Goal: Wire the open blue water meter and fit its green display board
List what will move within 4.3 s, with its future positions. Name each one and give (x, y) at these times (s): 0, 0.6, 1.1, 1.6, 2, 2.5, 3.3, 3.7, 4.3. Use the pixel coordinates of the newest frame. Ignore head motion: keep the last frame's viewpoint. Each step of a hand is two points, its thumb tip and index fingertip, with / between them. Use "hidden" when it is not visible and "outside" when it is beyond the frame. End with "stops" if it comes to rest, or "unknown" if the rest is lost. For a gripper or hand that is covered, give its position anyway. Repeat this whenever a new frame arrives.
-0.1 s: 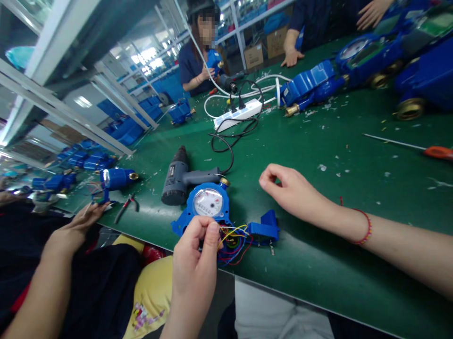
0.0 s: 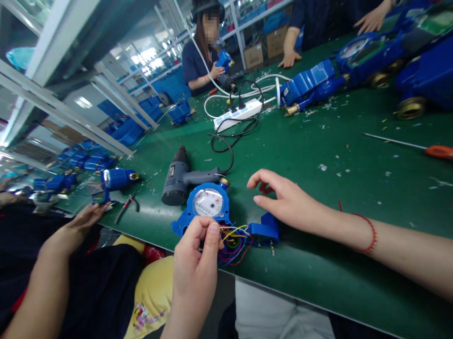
green display board in blue cover: (265, 230) (265, 230) (265, 230) (265, 230) (265, 230) (265, 230) (250, 238) (239, 230) (233, 232)
bundle of colored wires: (234, 241) (235, 245) (234, 243) (230, 244) (228, 246) (229, 245) (226, 240) (207, 239) (208, 240)
left hand: (217, 221)/(220, 235) (226, 234)/(228, 247) (225, 233)/(229, 242) (219, 233)/(222, 240) (212, 233)/(214, 243) (212, 232)/(215, 245) (220, 215)/(223, 232) (174, 210)/(183, 218) (197, 214)/(195, 233)
right hand: (254, 199)/(250, 195) (252, 181)/(263, 195) (231, 223)/(235, 230) (248, 187)/(256, 203) (256, 181)/(262, 192) (239, 223)/(241, 232) (235, 221)/(237, 222) (220, 214)/(223, 216) (208, 214)/(221, 219)

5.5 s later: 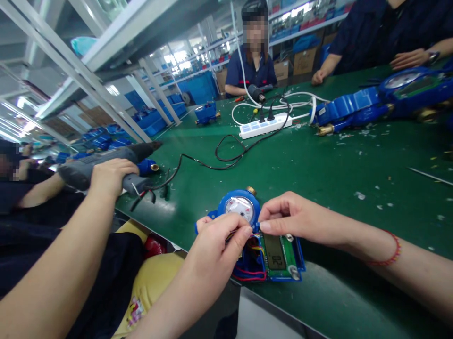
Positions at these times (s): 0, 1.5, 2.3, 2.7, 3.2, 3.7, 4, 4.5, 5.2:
green display board in blue cover: (281, 255) (285, 257) (286, 257) (286, 258) (291, 261) (290, 263) (289, 265) (290, 268) (287, 264)
bundle of colored wires: (252, 255) (261, 257) (249, 259) (249, 261) (251, 264) (252, 269) (250, 270) (251, 273) (246, 261)
left hand: (250, 227)/(249, 246) (247, 247)/(252, 249) (246, 229)/(249, 236) (256, 240)/(251, 250) (257, 242)/(253, 258) (257, 249)/(252, 263) (250, 250)/(251, 262) (248, 250)/(246, 269) (250, 236)/(238, 245)
right hand: (257, 236)/(264, 238) (257, 232)/(264, 237) (257, 235)/(264, 238) (257, 241)/(264, 241) (260, 241)/(267, 244) (261, 246)/(267, 247) (260, 247)/(267, 247) (260, 253)/(268, 250) (261, 242)/(270, 243)

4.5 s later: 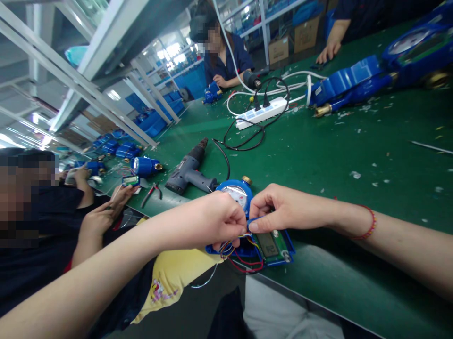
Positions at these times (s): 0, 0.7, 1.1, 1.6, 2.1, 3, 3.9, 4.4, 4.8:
bundle of colored wires: (241, 250) (235, 240) (236, 240) (238, 241) (237, 240) (238, 241) (258, 257) (240, 242) (240, 242)
left hand: (237, 232)/(236, 247) (238, 219)/(228, 228) (217, 208)/(219, 214) (225, 220)/(228, 227) (192, 204)/(197, 210) (225, 235)/(231, 236) (227, 259)/(243, 265) (216, 205)/(211, 214) outside/(261, 323)
right hand: (246, 233)/(257, 231) (247, 223)/(258, 225) (249, 226)/(261, 226) (249, 227)/(259, 226) (248, 225)/(262, 224) (244, 228)/(259, 226) (250, 236)/(263, 235) (252, 228)/(268, 227) (252, 226)/(266, 224)

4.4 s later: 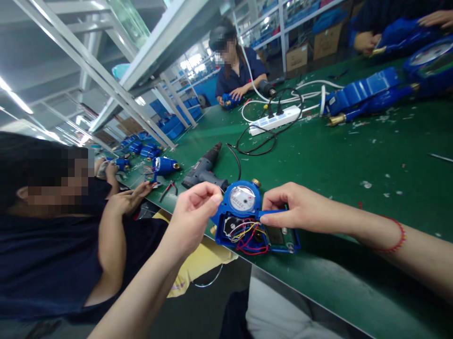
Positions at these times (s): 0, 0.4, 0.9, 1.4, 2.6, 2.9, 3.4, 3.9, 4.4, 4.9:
green display board in blue cover: (280, 234) (278, 231) (276, 230) (272, 230) (273, 230) (273, 231) (271, 231) stops
left hand: (228, 197)/(224, 204) (264, 321)/(261, 300) (230, 234)/(238, 230) (229, 221)/(236, 226) (241, 232)/(248, 228) (236, 242)/(245, 233) (237, 223)/(239, 235) (242, 216)/(243, 223) (246, 217)/(250, 225) (243, 214)/(250, 226)

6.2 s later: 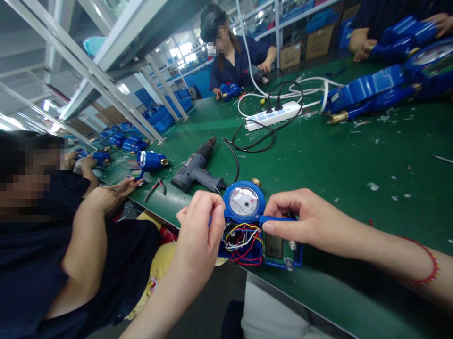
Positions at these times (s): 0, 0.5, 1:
bundle of colored wires: (243, 243) (253, 241) (252, 241)
left hand: (218, 206)/(225, 218) (245, 227)/(251, 238) (242, 223)/(243, 244)

